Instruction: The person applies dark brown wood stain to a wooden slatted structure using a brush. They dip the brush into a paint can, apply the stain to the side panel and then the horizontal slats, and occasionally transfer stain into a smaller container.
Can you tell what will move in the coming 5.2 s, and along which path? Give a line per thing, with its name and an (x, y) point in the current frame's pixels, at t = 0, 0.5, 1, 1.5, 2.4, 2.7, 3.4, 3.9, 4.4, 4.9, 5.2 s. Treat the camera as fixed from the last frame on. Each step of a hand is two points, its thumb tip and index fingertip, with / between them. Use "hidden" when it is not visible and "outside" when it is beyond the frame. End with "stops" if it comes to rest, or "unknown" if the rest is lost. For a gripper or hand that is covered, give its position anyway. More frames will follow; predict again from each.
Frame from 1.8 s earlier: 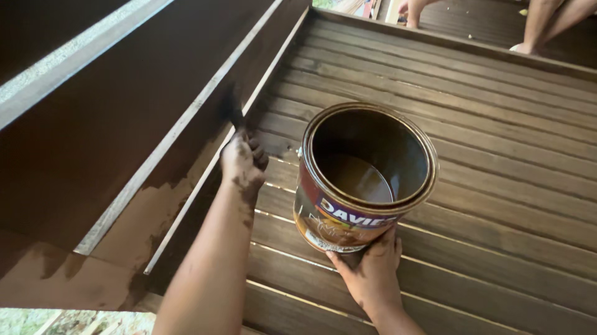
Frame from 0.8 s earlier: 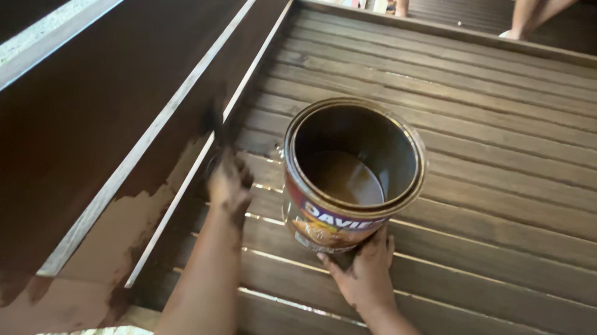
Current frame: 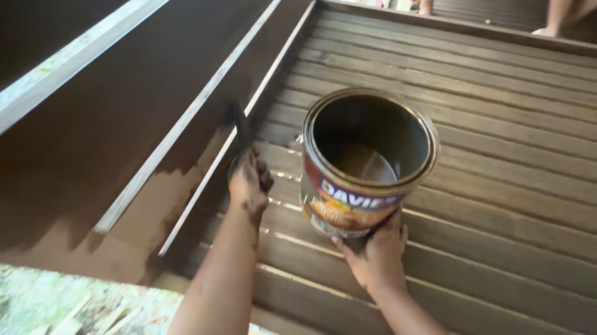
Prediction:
stained paintbrush: (243, 130) (250, 222) (272, 187) (220, 172) (237, 140) (238, 141) (240, 142) (236, 162) (218, 177) (214, 176) (217, 172)
left hand: (249, 147)/(252, 156) (240, 262)/(250, 247) (237, 242)/(237, 225) (237, 250)/(230, 241) (232, 245)/(228, 240) (233, 242)/(229, 240) (235, 244)/(230, 234) (237, 245)/(231, 235) (241, 251)/(233, 241) (240, 248)/(233, 239) (238, 246)/(232, 239)
right hand: (335, 241)/(388, 200) (292, 273)/(309, 249) (267, 200)/(263, 201) (218, 185)/(217, 184) (233, 149)/(238, 148) (233, 149)/(238, 142) (242, 146)/(238, 154) (233, 161)/(234, 181) (217, 180)/(216, 185) (211, 185)/(210, 187) (215, 175)/(216, 179)

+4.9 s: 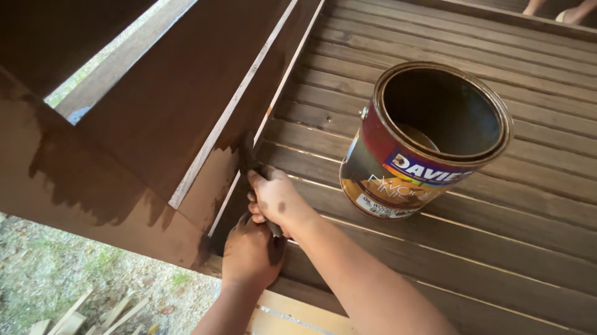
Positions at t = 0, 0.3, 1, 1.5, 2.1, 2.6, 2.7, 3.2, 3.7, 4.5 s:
stained paintbrush: (251, 163) (254, 158) (280, 97) (255, 151) (282, 100) (288, 74) (293, 62) (280, 72) (265, 121) (282, 206)
left hand: (281, 234)/(273, 226) (280, 233)/(273, 226) (282, 238)/(276, 231) (281, 248)/(273, 229) (279, 245)/(276, 231) (281, 245)/(278, 234) (283, 242)/(280, 236) (285, 246)/(281, 229) (283, 236)/(278, 232) (287, 233)/(297, 228)
right hand: (250, 172)/(245, 174) (252, 162)/(251, 166) (276, 104)/(270, 108) (257, 164)/(250, 163) (279, 105)/(277, 100) (284, 71)/(280, 66) (289, 62)/(288, 63) (281, 86)/(283, 85) (266, 135)/(265, 126) (294, 240)/(288, 202)

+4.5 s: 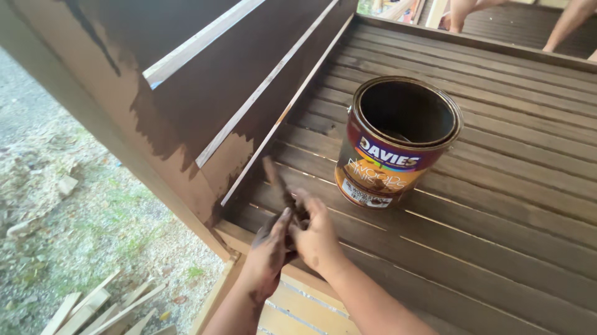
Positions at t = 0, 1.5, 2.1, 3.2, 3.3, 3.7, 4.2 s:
stained paintbrush: (285, 194) (212, 190) (241, 156) (242, 172) (224, 205) (239, 174) (213, 206)
left hand: (285, 215)/(296, 215) (229, 198)/(211, 184) (249, 168)/(233, 158) (252, 183)/(242, 171) (239, 206)/(226, 186) (247, 193)/(231, 173) (219, 236)/(195, 217)
right hand: (292, 225)/(290, 191) (347, 202)/(409, 182) stops

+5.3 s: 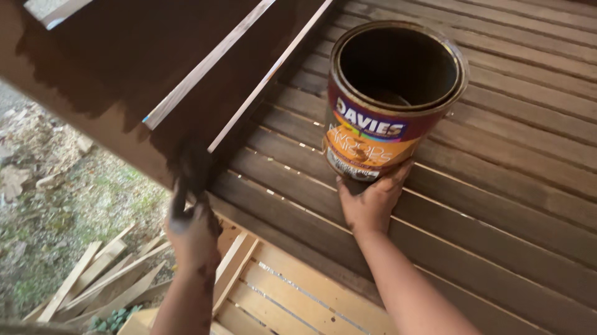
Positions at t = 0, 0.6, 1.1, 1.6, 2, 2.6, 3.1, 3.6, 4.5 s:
stained paintbrush: (193, 172) (219, 142) (175, 188) (174, 187) (185, 180) (258, 93) (247, 103) (337, 32) (346, 71)
Davies wood stain can: (388, 102) (389, 104) (387, 101) (387, 100) (385, 101) (385, 109) (383, 109) (376, 113) (364, 118)
left hand: (204, 204)/(183, 179) (226, 157)/(215, 139) (183, 212)/(163, 190) (185, 212)/(167, 185) (191, 207)/(179, 187) (266, 106)/(253, 95) (256, 117)/(244, 106) (303, 66)/(310, 44) (321, 76)/(329, 65)
right hand: (339, 179)/(413, 159) (337, 181)/(413, 160) (337, 176)/(410, 158) (339, 175)/(410, 156) (337, 176)/(410, 157) (335, 183)/(411, 161) (334, 183)/(409, 162) (332, 182)/(408, 162) (328, 183)/(401, 164)

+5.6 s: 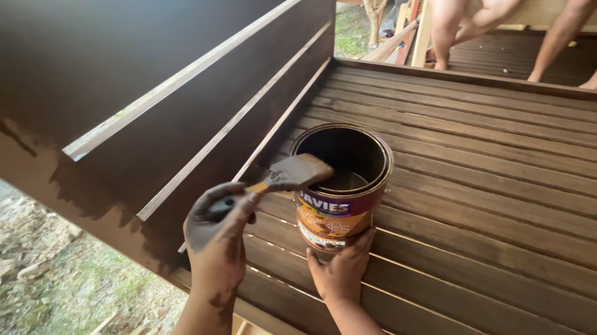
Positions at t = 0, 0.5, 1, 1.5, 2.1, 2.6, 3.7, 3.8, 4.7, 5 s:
stained paintbrush: (275, 181) (282, 179) (330, 142) (320, 136) (239, 156) (20, 227) (31, 212) outside outside (72, 204)
left hand: (252, 196)/(244, 187) (271, 183)/(272, 169) (339, 130)/(338, 132) (328, 125)/(327, 125) (233, 182)/(230, 160) (38, 216)/(31, 205) (62, 205)/(47, 194) outside (10, 144)/outside (95, 210)/(84, 184)
right hand: (310, 249)/(372, 229) (308, 250)/(369, 229) (307, 251)/(368, 230) (308, 251)/(368, 228) (312, 246)/(371, 223) (294, 245)/(350, 231) (261, 267)/(292, 227) (261, 267)/(292, 227) (254, 261)/(287, 225) (249, 258)/(283, 222)

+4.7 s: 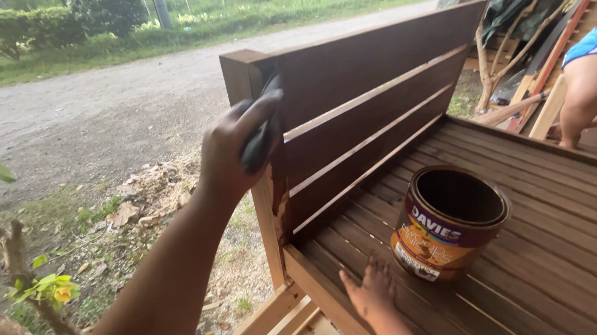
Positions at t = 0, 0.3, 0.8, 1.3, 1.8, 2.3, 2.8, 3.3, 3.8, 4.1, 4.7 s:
stained paintbrush: (266, 112) (267, 173) (266, 159) (247, 182) (237, 158) (228, 145) (233, 141) (221, 98) (254, 226) (269, 253) (272, 249)
left hand: (276, 128)/(277, 97) (276, 182)/(279, 163) (272, 166)/(280, 150) (259, 174)/(266, 182) (252, 156)/(253, 159) (251, 137)/(251, 133) (243, 137)/(244, 129) (230, 113)/(228, 108) (258, 235)/(262, 227) (268, 263)/(273, 250) (280, 252)/(282, 240)

